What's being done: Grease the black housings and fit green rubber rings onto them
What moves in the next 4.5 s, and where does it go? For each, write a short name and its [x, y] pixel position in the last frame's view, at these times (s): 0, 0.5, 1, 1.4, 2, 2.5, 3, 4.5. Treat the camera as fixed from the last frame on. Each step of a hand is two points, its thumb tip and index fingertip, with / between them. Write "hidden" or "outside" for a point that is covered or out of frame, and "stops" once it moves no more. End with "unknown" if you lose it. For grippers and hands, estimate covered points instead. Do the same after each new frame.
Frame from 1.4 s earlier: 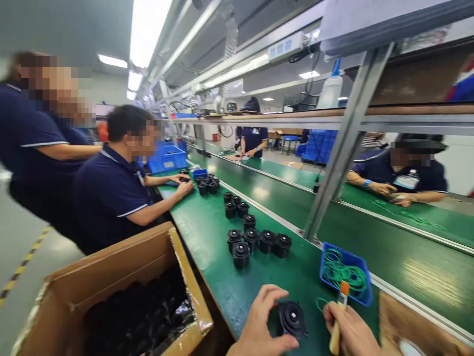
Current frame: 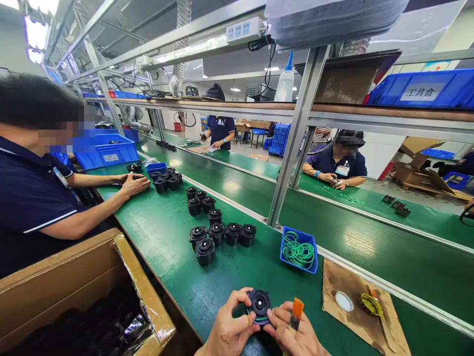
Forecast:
wooden brush with orange bristles: [293, 326] [306, 289] [292, 300] [286, 297] [290, 312] [290, 298] [292, 307] [274, 341]
left hand: [254, 320]/[255, 325] [262, 323]/[249, 283] [262, 325]/[253, 296] [261, 326]/[253, 295] [260, 325]/[253, 295] [263, 333]/[254, 299] [251, 316]/[255, 304] [252, 318]/[254, 298]
right hand: [275, 330]/[265, 326] [302, 282]/[281, 273] [286, 288]/[281, 307] [279, 285]/[278, 305] [277, 305]/[275, 325] [281, 291]/[276, 311] [283, 298]/[280, 323] [266, 339]/[264, 347]

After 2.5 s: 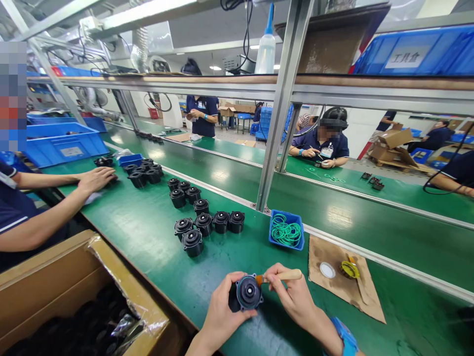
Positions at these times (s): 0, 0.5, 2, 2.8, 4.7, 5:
wooden brush with orange bristles: [278, 277] [280, 285] [264, 319] [263, 310] [348, 246] [289, 230]
black round housing: [193, 242] [193, 242] [193, 242] [193, 242] [192, 242] [223, 267]
left hand: [255, 311]/[245, 281] [242, 297]/[245, 287] [244, 299]/[244, 282] [248, 299]/[242, 279] [196, 242]/[181, 229] [222, 273]/[219, 250]
right hand: [269, 273]/[265, 290] [271, 279]/[270, 301] [255, 319]/[254, 325] [258, 311]/[257, 319] [330, 249]/[333, 248] [288, 236]/[285, 240]

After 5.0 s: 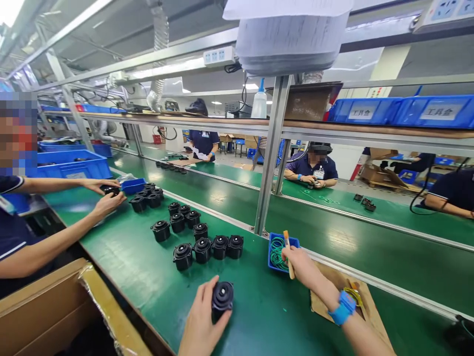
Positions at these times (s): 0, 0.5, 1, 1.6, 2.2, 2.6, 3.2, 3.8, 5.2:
wooden brush with orange bristles: [289, 254] [298, 252] [272, 297] [282, 329] [288, 289] [277, 304] [275, 302] [271, 286] [277, 297]
black round housing: [222, 298] [246, 319] [250, 318] [252, 316] [247, 314] [248, 314] [248, 313] [249, 315] [250, 320]
green rubber ring: hidden hidden [251, 319] [254, 329] [248, 318] [249, 318] [249, 316] [250, 319] [253, 325]
left hand: [221, 304]/[219, 277] [245, 335]/[242, 297] [257, 345]/[249, 303] [248, 338]/[250, 332] [249, 328]/[240, 297] [253, 329]/[243, 305] [253, 331]/[243, 307] [254, 333]/[244, 307] [242, 326]/[248, 311]
right hand: [288, 260]/[285, 264] [282, 255]/[285, 261] [254, 314]/[263, 306] [270, 340]/[259, 335] [292, 281]/[268, 282] [268, 292]/[273, 307] [265, 294]/[273, 308] [261, 283]/[265, 296] [269, 289]/[274, 309]

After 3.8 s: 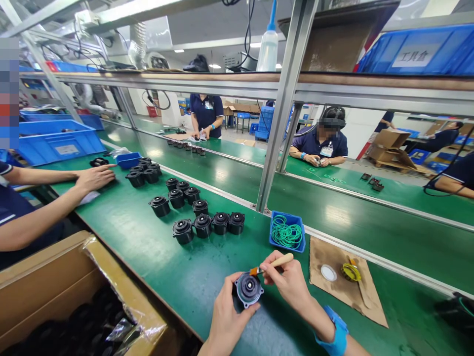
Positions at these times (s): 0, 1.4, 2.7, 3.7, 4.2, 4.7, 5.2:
wooden brush with orange bristles: [272, 264] [277, 274] [302, 286] [351, 291] outside [382, 268] [286, 225]
black round housing: [248, 289] [250, 295] [244, 291] [328, 291] [470, 332] hidden hidden
black round housing: [236, 222] [236, 222] [236, 222] [236, 222] [236, 222] [236, 222] [253, 286]
green rubber ring: [249, 290] [252, 296] [246, 290] [331, 289] hidden hidden hidden
left hand: [253, 301]/[243, 280] [241, 296]/[247, 285] [249, 304]/[241, 276] unknown
right hand: [261, 261]/[265, 272] [270, 268]/[273, 284] [294, 285]/[280, 284] [331, 305]/[344, 293] [465, 319]/outside [351, 263]/[354, 262] [283, 228]/[282, 233]

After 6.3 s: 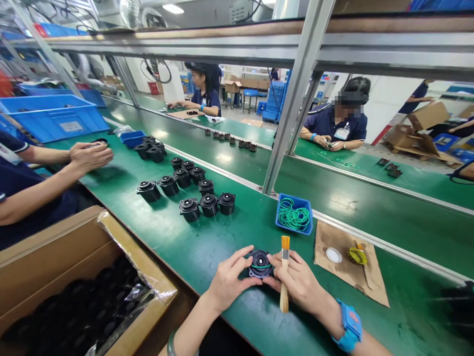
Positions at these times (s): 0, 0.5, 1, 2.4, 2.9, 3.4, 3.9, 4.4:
wooden brush with orange bristles: [285, 273] [284, 286] [305, 261] [291, 249] [300, 264] [295, 289] [300, 261] [293, 292]
black round housing: [259, 265] [259, 264] [259, 266] [259, 266] [264, 271] [266, 273] [267, 275] [272, 274]
green rubber ring: [260, 265] [258, 271] [261, 267] [261, 267] [266, 276] [269, 275] [270, 279] [274, 272]
left hand: [260, 280]/[253, 266] [255, 277]/[261, 282] [264, 276]/[253, 257] [265, 277]/[254, 258] [258, 277]/[260, 267] [255, 282]/[266, 273] [258, 280]/[267, 269] [266, 284]/[267, 264]
right hand: [269, 277]/[266, 271] [275, 289]/[267, 296] [305, 247]/[292, 264] [279, 246]/[278, 260] [292, 259]/[288, 268] [281, 286]/[283, 296] [290, 254]/[294, 274] [282, 287]/[281, 301]

